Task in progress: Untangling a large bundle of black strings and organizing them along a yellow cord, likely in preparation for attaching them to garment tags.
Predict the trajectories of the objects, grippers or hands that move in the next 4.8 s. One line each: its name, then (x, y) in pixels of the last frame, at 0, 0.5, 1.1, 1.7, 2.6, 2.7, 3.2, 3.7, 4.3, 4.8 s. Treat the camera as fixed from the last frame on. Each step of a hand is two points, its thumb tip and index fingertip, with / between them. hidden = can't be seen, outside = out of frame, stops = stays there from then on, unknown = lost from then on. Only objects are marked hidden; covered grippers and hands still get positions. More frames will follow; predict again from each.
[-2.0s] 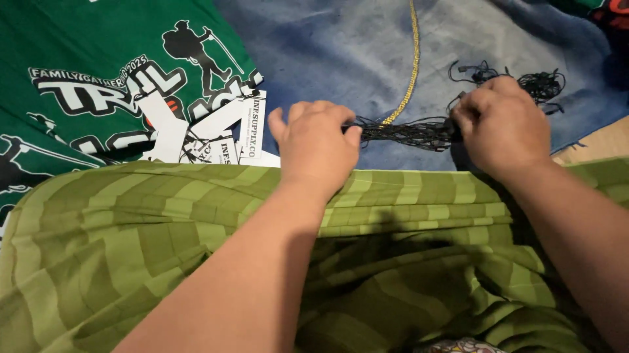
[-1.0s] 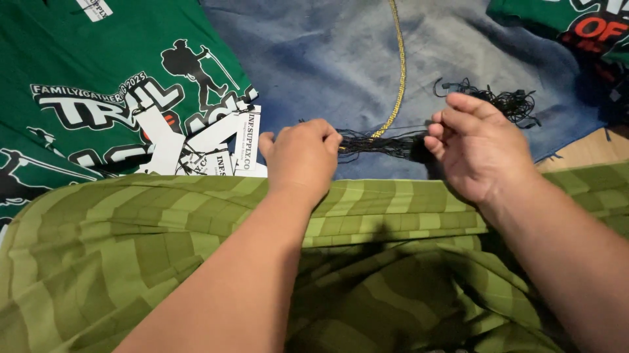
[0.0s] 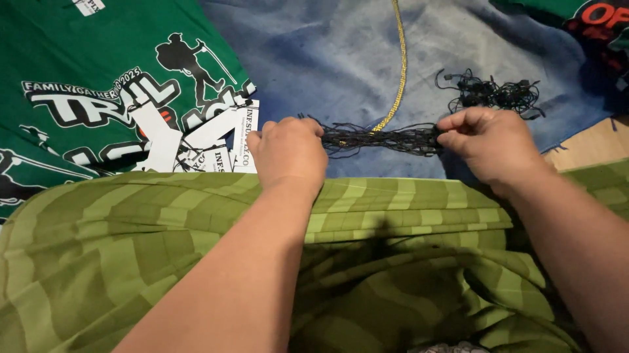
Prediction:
tangled clump of black strings: (494, 94) (494, 94) (477, 96) (480, 103) (477, 102) (487, 100) (494, 100) (505, 99) stops
single black tag string: hidden hidden hidden (380, 141) (410, 117) (400, 123) (408, 124) (407, 123) (399, 128) (396, 129)
left hand: (305, 139)/(317, 138) (314, 137)/(313, 131) (344, 138)/(343, 123) (373, 136)/(371, 131) (348, 127)/(342, 112) (345, 127)/(343, 115) (363, 133)/(358, 118) (369, 137)/(385, 130) (342, 154)/(350, 153) (322, 140)/(327, 145)
right hand: (447, 142)/(442, 131) (470, 134)/(471, 123) (504, 78)/(508, 74) (382, 159)/(375, 154) (482, 114)/(483, 106) (509, 106)/(510, 97) (456, 113)/(450, 84) (444, 117)/(437, 105) (456, 129)/(453, 126) (469, 127)/(465, 121)

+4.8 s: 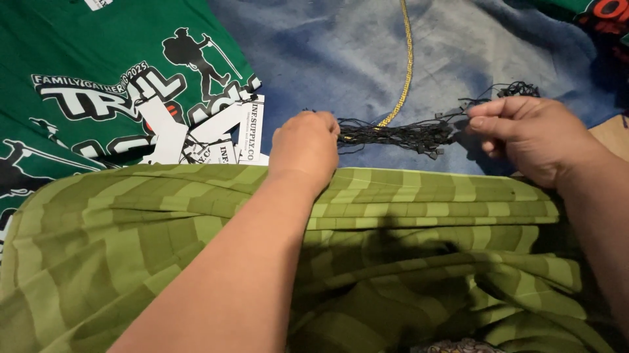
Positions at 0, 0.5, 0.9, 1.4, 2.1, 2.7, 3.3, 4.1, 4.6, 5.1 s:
single black tag string: hidden hidden hidden hidden hidden (510, 86) (437, 110) (423, 107) (448, 110) (396, 118)
left hand: (327, 136)/(332, 141) (313, 142)/(329, 138) (311, 141)/(327, 141) (315, 141)/(327, 146) (318, 142)/(323, 140) (331, 138)/(329, 135) (422, 128)/(423, 116) (375, 107)/(384, 115) (351, 96)/(353, 99) (390, 124)/(395, 124)
right hand: (479, 122)/(475, 116) (473, 134)/(469, 125) (468, 139)/(462, 133) (465, 142)/(462, 138) (485, 115)/(487, 108) (527, 79)/(530, 72) (460, 106)/(448, 97) (467, 113)/(467, 105) (498, 117)/(489, 104) (400, 128)/(388, 117)

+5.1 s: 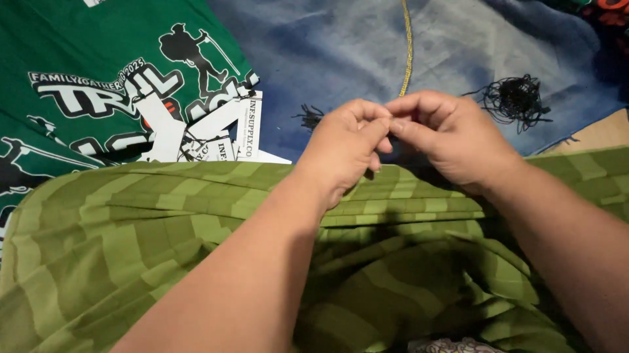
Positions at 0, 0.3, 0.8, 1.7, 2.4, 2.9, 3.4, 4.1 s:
single black tag string: (391, 118) (381, 132) (385, 126) (387, 123) (389, 123) (388, 124) hidden hidden
left hand: (385, 124)/(390, 124) (391, 131)/(381, 111) (382, 135)/(377, 107) (312, 138)/(321, 129) (311, 138)/(320, 132) (310, 142)/(322, 134) (323, 140)/(325, 132) (387, 151)/(385, 125)
right hand: (396, 128)/(384, 117) (395, 145)/(379, 109) (404, 127)/(398, 124) (458, 122)/(454, 118) (464, 124)/(459, 115) (461, 128)/(461, 127) (468, 119)/(468, 111) (397, 125)/(384, 123)

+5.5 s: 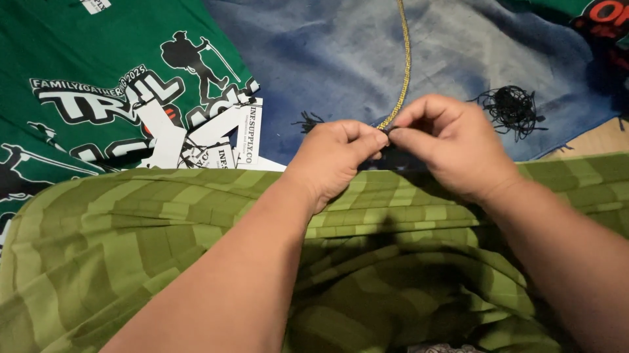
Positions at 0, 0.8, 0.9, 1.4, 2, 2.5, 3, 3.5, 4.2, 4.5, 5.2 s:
single black tag string: (387, 133) (394, 126) (395, 128) (378, 146) (387, 119) (384, 127) hidden hidden hidden hidden hidden
single black tag string: hidden hidden hidden hidden hidden hidden hidden (463, 121) (419, 115) stops
left hand: (379, 142)/(383, 148) (321, 123)/(322, 133) (321, 132)/(324, 140) (382, 159)/(382, 151) (327, 121)/(328, 125) (305, 139)/(317, 142) (301, 141)/(311, 143) (323, 141)/(321, 133) (414, 133)/(416, 111) (407, 125)/(409, 123) (353, 119)/(360, 117)
right hand: (400, 138)/(398, 132) (471, 122)/(467, 114) (471, 124)/(466, 121) (389, 157)/(377, 150) (450, 126)/(442, 116) (458, 132)/(451, 130) (465, 124)/(461, 120) (487, 126)/(477, 115) (437, 113)/(430, 108) (430, 115)/(426, 110) (484, 115)/(483, 107)

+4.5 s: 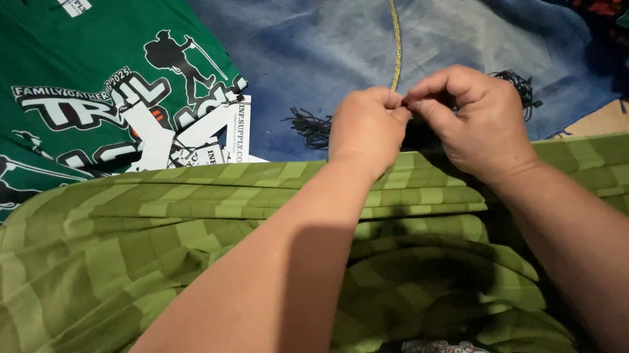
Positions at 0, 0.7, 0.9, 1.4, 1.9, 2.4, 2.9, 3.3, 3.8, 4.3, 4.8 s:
straightened bundle of black strings: (316, 129) (316, 129) (316, 129) (316, 129) (316, 129) (316, 129) (316, 129) (376, 126) (366, 121) (381, 125) (381, 125)
single black tag string: (406, 104) (408, 101) (406, 101) (389, 106) (399, 110) (383, 114) (377, 114) hidden hidden hidden hidden
left hand: (399, 115)/(401, 113) (343, 111)/(350, 109) (339, 115)/(342, 106) (307, 117)/(312, 106) (326, 127)/(335, 118) (307, 126)/(317, 116) (300, 139)/(312, 123) (301, 138)/(311, 128) (369, 155)/(378, 129) (397, 175)/(376, 108) (390, 166)/(354, 114)
right hand: (422, 103)/(417, 98) (480, 101)/(479, 93) (487, 94)/(488, 84) (461, 109)/(463, 103) (474, 106)/(472, 97) (457, 118)/(448, 111) (452, 109)/(450, 101) (454, 105)/(459, 105) (399, 128)/(402, 116) (421, 115)/(414, 88) (528, 81)/(524, 77)

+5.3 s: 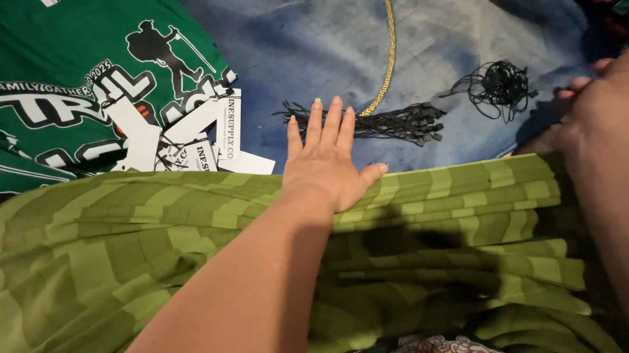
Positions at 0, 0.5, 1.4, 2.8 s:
left hand: (380, 163)/(345, 112) (376, 137)/(377, 115) (367, 129)/(373, 129) (291, 130)/(298, 136)
right hand: outside/(605, 64) (390, 130)/(379, 127) (391, 144)/(375, 111) (441, 116)/(443, 104)

